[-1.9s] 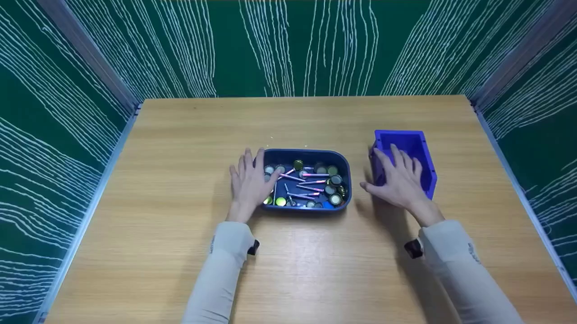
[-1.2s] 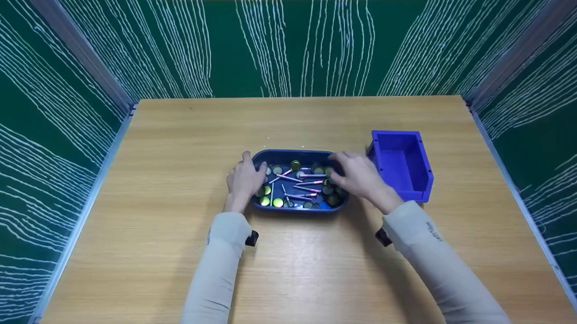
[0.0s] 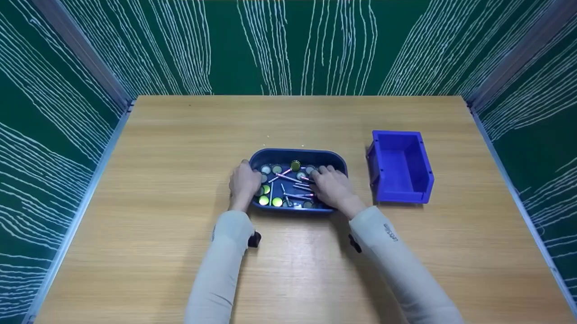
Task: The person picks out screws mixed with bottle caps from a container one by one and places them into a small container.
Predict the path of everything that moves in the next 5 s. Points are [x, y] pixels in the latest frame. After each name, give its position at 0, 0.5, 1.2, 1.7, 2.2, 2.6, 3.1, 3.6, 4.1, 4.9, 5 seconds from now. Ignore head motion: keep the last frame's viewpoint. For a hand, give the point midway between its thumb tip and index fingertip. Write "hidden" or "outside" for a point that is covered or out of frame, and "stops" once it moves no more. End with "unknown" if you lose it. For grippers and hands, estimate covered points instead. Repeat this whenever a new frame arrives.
silver screw: [307, 181] [309, 183] [309, 179] [324, 161] [354, 150] [383, 142] [388, 152] [387, 168] [389, 175] hidden hidden
right hand: [324, 180] [325, 183] [326, 181] [339, 167] [368, 156] [398, 148] [405, 157] [403, 164] [405, 161] [385, 146] [378, 146]

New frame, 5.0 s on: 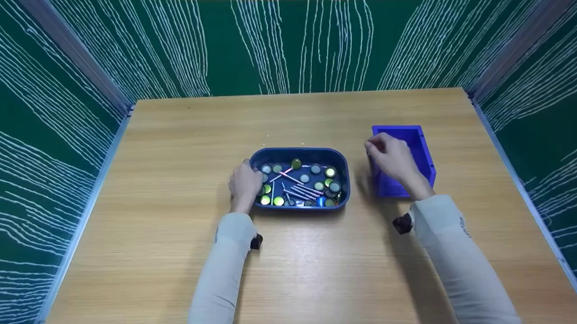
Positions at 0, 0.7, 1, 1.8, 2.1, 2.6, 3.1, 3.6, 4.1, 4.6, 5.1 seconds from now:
silver screw: [311, 189] [311, 189] [311, 189] [311, 189] [310, 189] [307, 187] [304, 176] [309, 170] [331, 150] [363, 131] [393, 133]
right hand: [378, 141] [337, 161] [326, 180] [324, 196] [322, 198] [321, 188] [321, 179] [324, 175] [346, 156] [375, 139] [402, 139]

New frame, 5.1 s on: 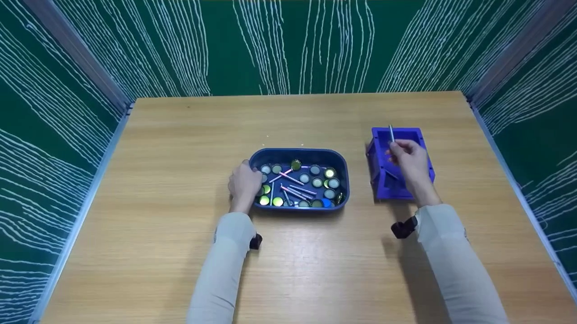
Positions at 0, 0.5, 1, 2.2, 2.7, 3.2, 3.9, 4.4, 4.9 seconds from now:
silver screw: [392, 135] [393, 155] [389, 167] hidden [387, 170] stops
silver screw: [300, 193] [300, 193] [300, 193] [300, 193] [300, 193] [300, 193] [300, 193] [300, 190] [304, 173]
right hand: [401, 141] [404, 159] [405, 159] [364, 138] [330, 158] [320, 180] [319, 196] [320, 190] [319, 181]

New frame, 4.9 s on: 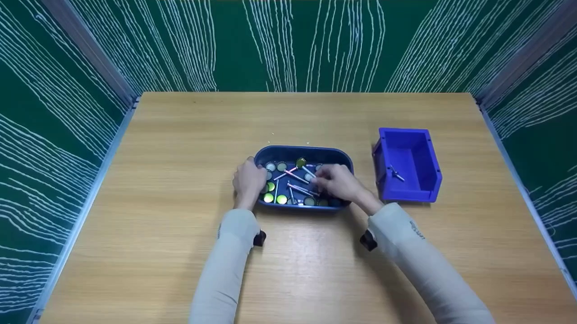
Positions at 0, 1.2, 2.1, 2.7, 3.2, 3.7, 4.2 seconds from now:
silver screw: [309, 172] [373, 127] [405, 154] [394, 167] stops
right hand: [324, 180] [382, 136] [419, 156] [416, 160] [414, 146] [392, 136] [351, 148]

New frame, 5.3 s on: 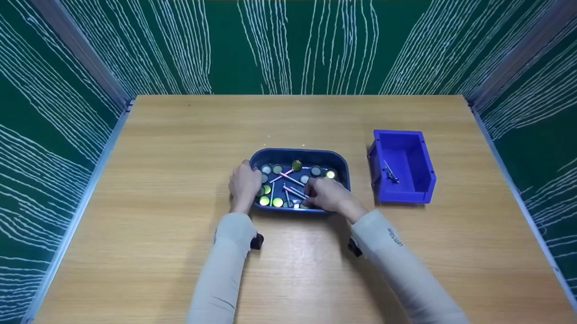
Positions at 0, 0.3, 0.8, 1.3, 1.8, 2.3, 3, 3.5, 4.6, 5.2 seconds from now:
silver screw: [299, 192] [301, 192] [304, 189] [302, 174] [308, 166] [329, 149] [372, 130] [394, 140] [395, 162] hidden
right hand: [316, 197] [318, 197] [325, 195] [320, 182] [323, 172] [344, 155] [387, 136] [411, 145] [414, 160] [397, 140]

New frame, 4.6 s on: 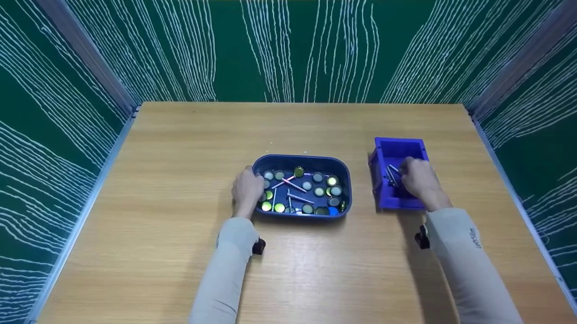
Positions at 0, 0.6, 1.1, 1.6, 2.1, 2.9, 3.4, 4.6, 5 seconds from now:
silver screw: [294, 185] [294, 185] [294, 185] [294, 185] [294, 185] [295, 188] [297, 186] [302, 181] [312, 169]
right hand: [414, 168] [397, 148] [369, 150] [332, 171] [311, 186] [318, 190] [316, 188] [319, 186] [328, 177]

